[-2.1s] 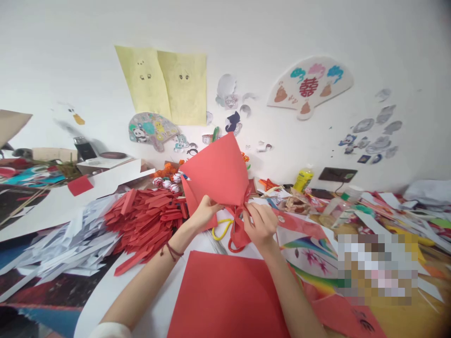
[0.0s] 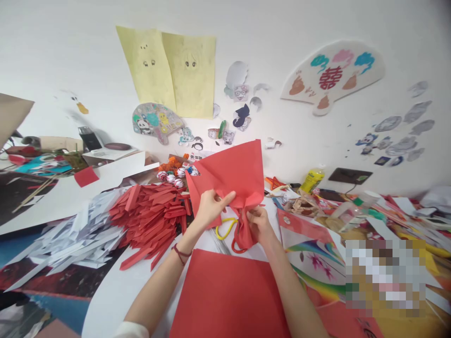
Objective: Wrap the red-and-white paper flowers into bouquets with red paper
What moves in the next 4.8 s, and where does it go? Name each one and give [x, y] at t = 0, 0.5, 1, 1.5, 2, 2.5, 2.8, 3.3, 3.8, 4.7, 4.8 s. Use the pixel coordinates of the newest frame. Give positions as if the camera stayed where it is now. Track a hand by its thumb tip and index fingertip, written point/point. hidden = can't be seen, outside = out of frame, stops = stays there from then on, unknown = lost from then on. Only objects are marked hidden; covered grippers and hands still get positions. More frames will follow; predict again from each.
pleated red paper sheet: [234, 175] [244, 183] [255, 181] [268, 179] [235, 183] [204, 180] [199, 182] [214, 179] [225, 174] [208, 159] [202, 159]
red-and-white paper flower bouquet in red wrap: [244, 234] [244, 234] [244, 234] [244, 234] [242, 217] [239, 203] [241, 204] [258, 178] [250, 175] [243, 175] [241, 175]
left hand: [233, 194]/[224, 206] [232, 189]/[225, 203] [242, 190]/[236, 203] [248, 197]/[249, 198] [242, 218]/[244, 219] [213, 209]/[211, 213] [209, 211]/[209, 214] [223, 207]/[222, 208] [227, 201]/[229, 197] [229, 206]/[230, 202] [230, 206]/[230, 202]
right hand: [246, 214]/[245, 209] [247, 218]/[247, 215] [251, 217]/[252, 216] [256, 213]/[256, 215] [237, 220]/[237, 233] [238, 218]/[247, 223] [239, 215]/[244, 219] [248, 201]/[250, 205] [239, 203]/[242, 204] [238, 203]/[241, 200] [238, 204]/[241, 200]

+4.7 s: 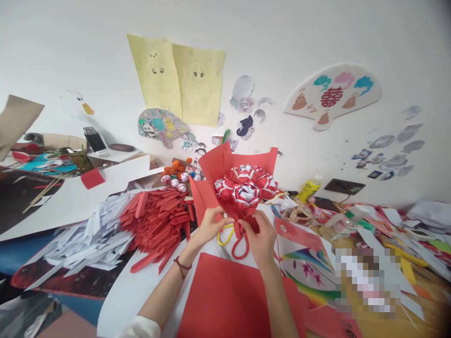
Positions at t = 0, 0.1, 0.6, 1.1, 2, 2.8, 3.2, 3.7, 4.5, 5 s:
pleated red paper sheet: [215, 174] [210, 174] [203, 175] [202, 180] [241, 182] [235, 184] [229, 179] [223, 173] [235, 182] [236, 216]
red-and-white paper flower bouquet in red wrap: [247, 192] [246, 192] [243, 198] [239, 191] [264, 192] [264, 193] [260, 192] [257, 188] [266, 189] [270, 211]
left hand: [234, 219]/[234, 215] [235, 219]/[235, 215] [235, 221]/[235, 215] [235, 221]/[239, 221] [238, 215]/[237, 212] [237, 217]/[240, 216] [237, 217]/[237, 218] [236, 217]/[236, 216] [234, 209]/[238, 206] [231, 219]/[234, 233]
right hand: [243, 219]/[245, 215] [242, 219]/[245, 215] [239, 224]/[241, 223] [242, 220]/[239, 216] [252, 216]/[251, 220] [251, 221]/[250, 223] [249, 221]/[250, 223] [249, 218]/[248, 217] [262, 213]/[261, 209] [270, 224]/[269, 224]

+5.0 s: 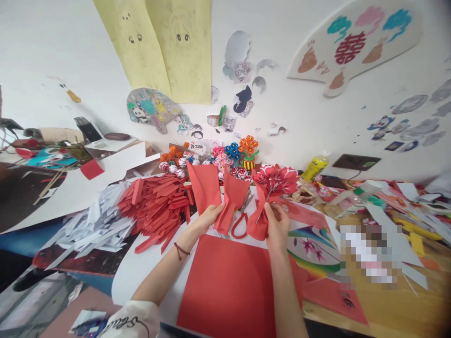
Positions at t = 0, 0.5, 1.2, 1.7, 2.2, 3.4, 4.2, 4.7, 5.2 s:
red-and-white paper flower bouquet in red wrap: [268, 192] [265, 196] [253, 209] [253, 210] [254, 210] [256, 210] [262, 201] stops
left hand: [226, 202]/[232, 215] [227, 202]/[224, 201] [249, 244]/[244, 237] [245, 246]/[242, 239] [242, 248]/[242, 239] [244, 251]/[246, 235] [244, 229]/[244, 230] [241, 228]/[240, 231] [245, 226]/[241, 231]
right hand: [267, 205]/[268, 205] [262, 206]/[262, 208] [253, 243]/[256, 226] [248, 243]/[256, 226] [248, 243]/[257, 227] [249, 249]/[263, 228] [253, 230]/[262, 216] stops

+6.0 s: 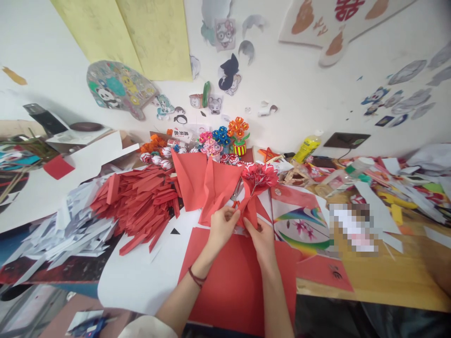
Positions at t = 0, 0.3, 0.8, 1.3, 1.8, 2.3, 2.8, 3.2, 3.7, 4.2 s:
red-and-white paper flower bouquet in red wrap: [255, 189] [256, 189] [259, 189] [260, 190] [264, 191] stops
right hand: [246, 217]/[245, 222] [252, 216]/[252, 219] [254, 217]/[255, 221] [255, 218]/[255, 221] [253, 218]/[255, 222] [251, 216]/[259, 210] [248, 214]/[247, 215] stops

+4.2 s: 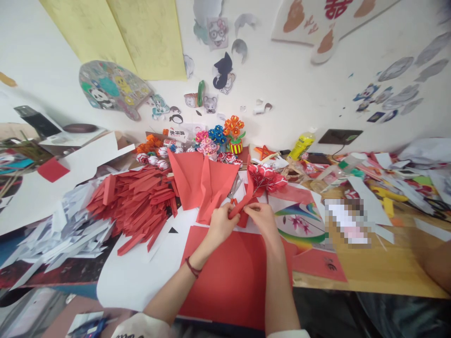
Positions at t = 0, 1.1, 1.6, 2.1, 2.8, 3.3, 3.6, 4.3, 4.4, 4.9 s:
red-and-white paper flower bouquet in red wrap: [259, 186] [259, 187] [259, 187] [259, 185] [252, 185] [251, 183] [252, 183] [250, 181] [251, 178] [258, 152]
left hand: [237, 216]/[237, 216] [236, 215]/[236, 215] [240, 212]/[237, 217] [244, 206]/[241, 213] [244, 211]/[240, 216] [242, 204]/[239, 211] [240, 204]/[238, 210] [238, 206]/[236, 211] [237, 208]/[235, 214] [228, 206]/[225, 201]
right hand: [245, 208]/[244, 210] [241, 207]/[243, 213] [245, 213]/[249, 214] [252, 214]/[253, 214] [250, 205]/[247, 208] [248, 205]/[243, 205] [247, 205]/[241, 206] [247, 192]/[244, 193] [247, 193]/[245, 192] [234, 185]/[238, 179]

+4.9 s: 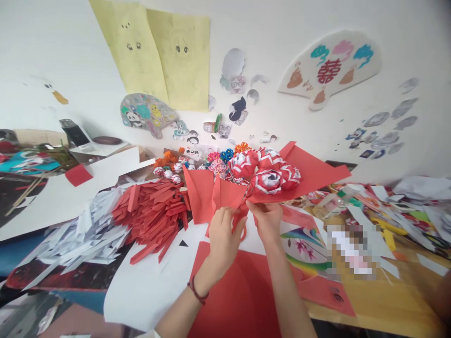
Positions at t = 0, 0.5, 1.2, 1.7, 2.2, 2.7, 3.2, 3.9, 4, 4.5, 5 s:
red-and-white paper flower bouquet in red wrap: [270, 177] [261, 173] [244, 134] [239, 134] [250, 132] [253, 136] [245, 145] [243, 153] stops
left hand: [242, 221]/[240, 216] [227, 213]/[228, 216] [219, 197]/[219, 191] [213, 190]/[218, 193] [211, 194]/[216, 194] [211, 192]/[216, 190] [230, 190]/[230, 191] [232, 192]/[231, 202] [233, 195]/[232, 204] [232, 198]/[228, 209] [235, 198]/[231, 202]
right hand: [248, 202]/[252, 198] [231, 202]/[236, 198] [223, 179]/[232, 173] [223, 173]/[230, 170] [226, 170]/[236, 170] [242, 161]/[245, 159] [239, 168]/[237, 169] [241, 172]/[240, 173] [242, 171]/[241, 174] [240, 173]/[241, 172] [239, 173]/[238, 172]

